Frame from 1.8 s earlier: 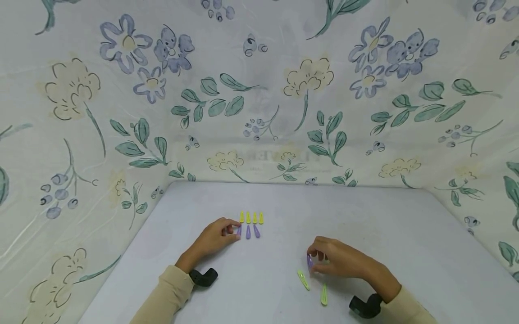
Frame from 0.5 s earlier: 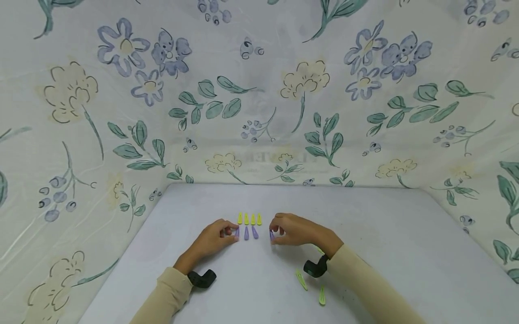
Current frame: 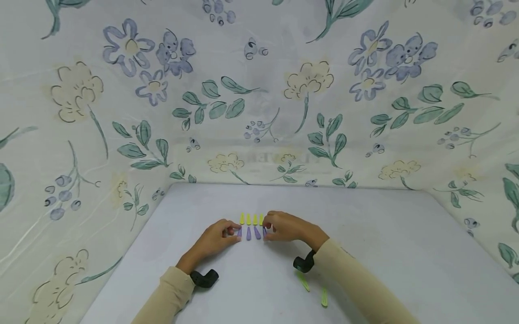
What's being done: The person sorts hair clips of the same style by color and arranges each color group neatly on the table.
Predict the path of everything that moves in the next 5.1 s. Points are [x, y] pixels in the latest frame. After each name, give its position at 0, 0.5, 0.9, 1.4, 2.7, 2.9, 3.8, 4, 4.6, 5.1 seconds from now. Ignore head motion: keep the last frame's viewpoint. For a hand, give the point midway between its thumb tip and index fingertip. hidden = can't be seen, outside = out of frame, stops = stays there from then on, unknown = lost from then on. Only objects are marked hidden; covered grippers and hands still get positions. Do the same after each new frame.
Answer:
left hand: [235, 233] [235, 233] [235, 233] [235, 233] [239, 227] [249, 229] [304, 280] [304, 280] [302, 281] [297, 282]
right hand: [258, 235] [257, 236] [257, 236] [258, 235] [318, 243] [325, 247] [328, 264] [328, 264] [329, 270] [322, 268]

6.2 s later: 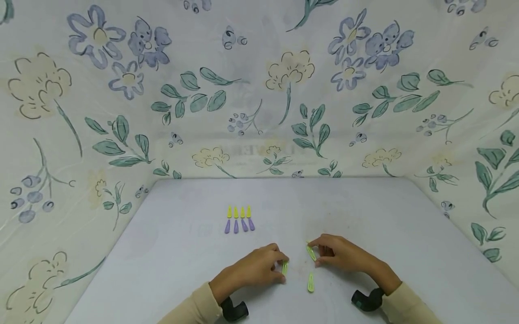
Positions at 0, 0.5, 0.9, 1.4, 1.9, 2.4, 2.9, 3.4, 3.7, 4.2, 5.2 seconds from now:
light green hair clip: [285, 267] [284, 269] [284, 270] [279, 264] [237, 239] [222, 239] [225, 243] stops
left hand: [282, 272] [282, 274] [282, 275] [275, 266] [232, 241] [217, 240] [220, 245] stops

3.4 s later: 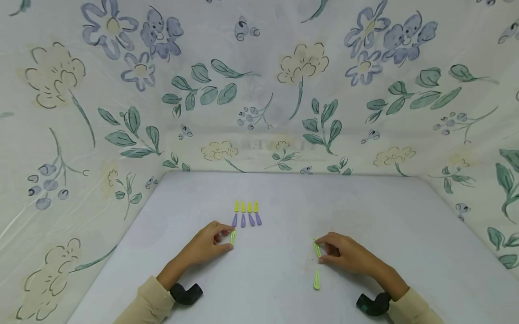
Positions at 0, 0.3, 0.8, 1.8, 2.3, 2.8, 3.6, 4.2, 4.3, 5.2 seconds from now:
light green hair clip: [318, 251] [317, 251] [318, 251] [318, 252] [317, 251] [317, 251] [316, 251] [303, 238] [298, 236] [262, 226]

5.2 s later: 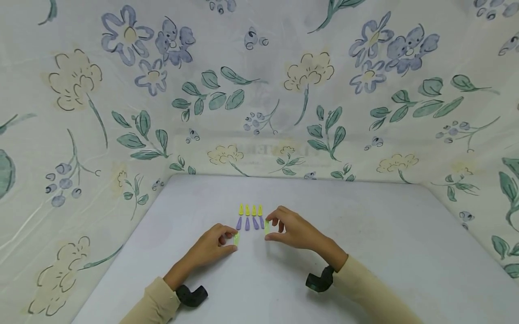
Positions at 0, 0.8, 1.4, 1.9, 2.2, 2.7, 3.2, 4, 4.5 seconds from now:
light green hair clip: [267, 229] [249, 235] stops
right hand: [260, 231] [241, 238] [240, 241] [241, 240] [241, 240] [241, 240] [243, 236] [299, 251] [315, 287]

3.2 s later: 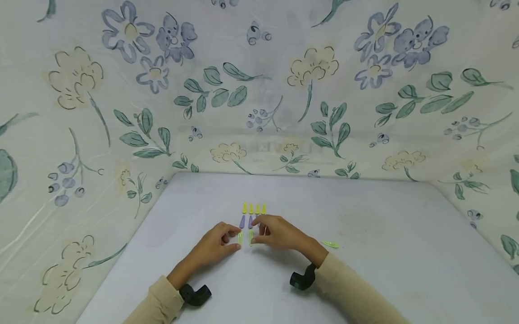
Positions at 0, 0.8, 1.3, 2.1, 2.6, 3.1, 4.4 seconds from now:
right hand: [246, 234] [303, 250] [319, 287] [313, 282] [310, 283] stops

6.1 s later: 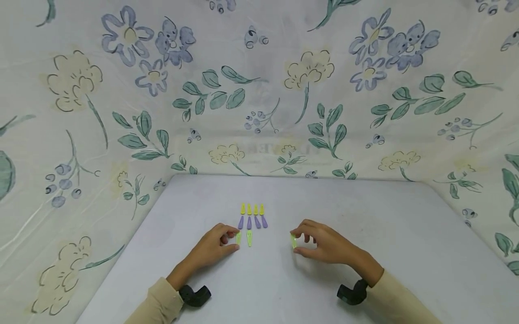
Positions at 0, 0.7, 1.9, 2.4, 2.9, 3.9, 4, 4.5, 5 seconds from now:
light green hair clip: [294, 241] [274, 234] [261, 235] stops
right hand: [288, 244] [268, 237] [254, 237] [253, 241] [253, 241] [253, 240] [253, 239] [256, 233] [297, 235]

